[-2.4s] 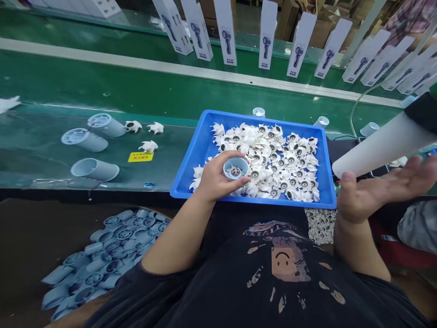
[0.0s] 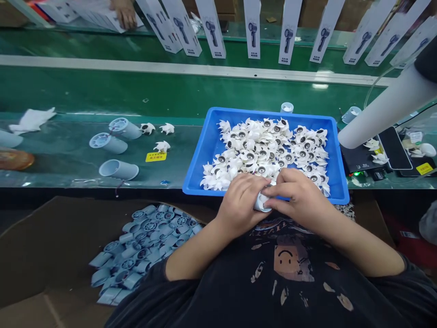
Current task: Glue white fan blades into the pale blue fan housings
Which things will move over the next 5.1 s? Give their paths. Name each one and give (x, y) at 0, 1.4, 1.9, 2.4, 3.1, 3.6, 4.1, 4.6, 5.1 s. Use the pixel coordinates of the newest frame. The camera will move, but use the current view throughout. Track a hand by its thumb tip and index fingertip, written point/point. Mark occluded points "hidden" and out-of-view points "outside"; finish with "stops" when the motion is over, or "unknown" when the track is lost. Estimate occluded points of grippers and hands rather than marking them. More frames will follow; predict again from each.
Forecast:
white glue dispenser with green cap: (396, 100) (396, 100) (396, 100) (396, 100) (396, 100) (396, 100) (433, 76) outside hidden
pale blue fan housing: (263, 200) (250, 102) stops
pale blue fan housing: (119, 169) (119, 169) (119, 169) (119, 169) (119, 169) (119, 169) (124, 156) (262, 190) (292, 199)
left hand: (275, 200)/(274, 184) (210, 116)/(205, 102) (179, 133)/(168, 122) (179, 125)/(175, 122) (282, 170)/(289, 142) (137, 149)/(103, 144) (147, 155)/(119, 141) (270, 198)/(276, 173) (314, 207)/(307, 188)

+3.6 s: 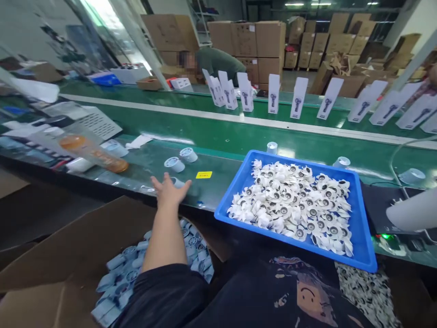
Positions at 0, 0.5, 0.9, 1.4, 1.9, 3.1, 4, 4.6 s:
white glue dispenser with green cap: (417, 211) (425, 166) (429, 193) (407, 198) (398, 203) (397, 208) stops
pale blue fan housing: (178, 184) (187, 183) (281, 231) (311, 250) (314, 254) (254, 198) (275, 234) (284, 243)
white fan blade: hidden hidden hidden hidden hidden hidden (299, 227) (287, 240)
left hand: (191, 175)/(172, 168) (202, 184)/(190, 173) (288, 243)/(297, 218) (333, 266)/(326, 241) (336, 266)/(329, 246) (271, 206)/(257, 184) (280, 245)/(287, 220) (295, 245)/(297, 225)

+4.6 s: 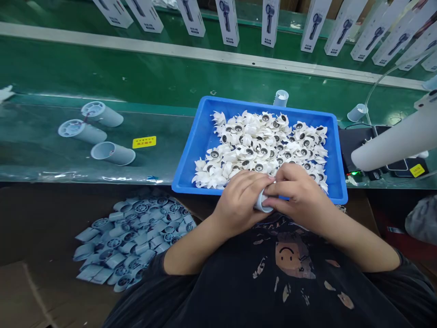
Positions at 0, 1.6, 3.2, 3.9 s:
pale blue fan housing: (264, 200) (206, 88) stops
pale blue fan housing: (82, 131) (82, 131) (167, 118) hidden
left hand: (276, 200)/(277, 179) (150, 121)/(138, 107) (162, 129)/(154, 116) unknown
right hand: (260, 196)/(259, 194) (325, 209)/(315, 208) (314, 208)/(306, 206) (404, 168)/(423, 143)

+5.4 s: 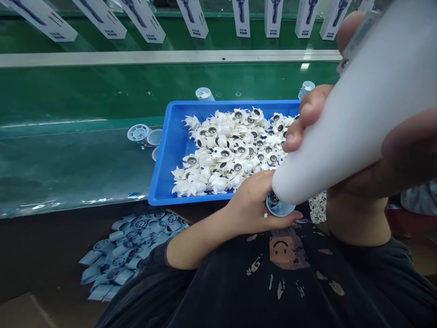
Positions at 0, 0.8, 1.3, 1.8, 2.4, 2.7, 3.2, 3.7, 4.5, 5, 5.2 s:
white glue dispenser with green cap: (362, 109) (360, 99) (360, 99) (360, 99) (360, 99) (360, 99) (360, 99) (360, 99) (360, 99) (360, 99) (419, 95)
pale blue fan housing: (280, 203) (223, 168) (219, 165) (240, 186) (242, 195) (244, 194) (241, 199) (195, 159) (174, 92) stops
pale blue fan housing: (139, 134) (139, 134) (139, 134) (139, 134) (139, 134) (139, 134) (139, 134) (139, 134) (144, 132) (181, 161) (211, 184)
white fan blade: hidden hidden (286, 175) (278, 177) (254, 193) (257, 192) (249, 197) (200, 158) hidden hidden hidden
left hand: (300, 215)/(292, 192) (245, 176)/(233, 157) (246, 171)/(230, 152) (255, 202)/(250, 168) (262, 208)/(258, 175) (263, 209)/(260, 174) (256, 204)/(248, 177) (210, 174)/(193, 140) (154, 132)/(156, 115) unknown

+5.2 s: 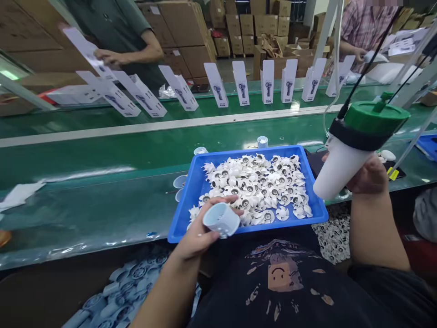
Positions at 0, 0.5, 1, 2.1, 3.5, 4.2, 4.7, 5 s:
white glue dispenser with green cap: (355, 148) (331, 169) (317, 175) (354, 154) stops
pale blue fan housing: (221, 220) (284, 231) (288, 232) (213, 198) (232, 209) (243, 233) (169, 149) (179, 158)
white fan blade: hidden hidden hidden hidden (256, 209) (250, 231) (166, 149) hidden
left hand: (219, 231)/(225, 202) (294, 232)/(291, 219) (300, 234)/(294, 220) (233, 198)/(213, 181) (240, 218)/(234, 195) (256, 233)/(251, 211) (178, 156)/(161, 142) (191, 155)/(184, 152)
right hand: (364, 153)/(323, 143) outside/(295, 143) unknown

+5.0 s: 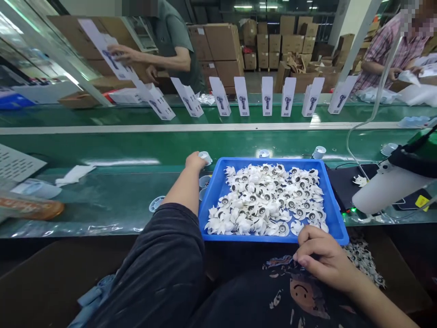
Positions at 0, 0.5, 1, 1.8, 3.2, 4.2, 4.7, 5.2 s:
white glue dispenser with green cap: (396, 178) (396, 178) (396, 178) (359, 174) (364, 177) stops
pale blue fan housing: (204, 159) (214, 152) stops
pale blue fan housing: (205, 181) (202, 182) (195, 159) (296, 240) (240, 213) (255, 240) (261, 248) (256, 237)
white fan blade: hidden hidden hidden hidden hidden (280, 229) (269, 243) (259, 236)
left hand: (215, 157)/(209, 154) (201, 189)/(212, 176) (207, 165)/(195, 153) (308, 252)/(300, 225) (255, 218)/(242, 201) (271, 261)/(268, 222) (275, 247)/(272, 227) (269, 256)/(264, 216)
right hand: (299, 255)/(295, 262) (293, 251)/(289, 257) (362, 221)/(378, 195) (398, 172)/(329, 169) unknown

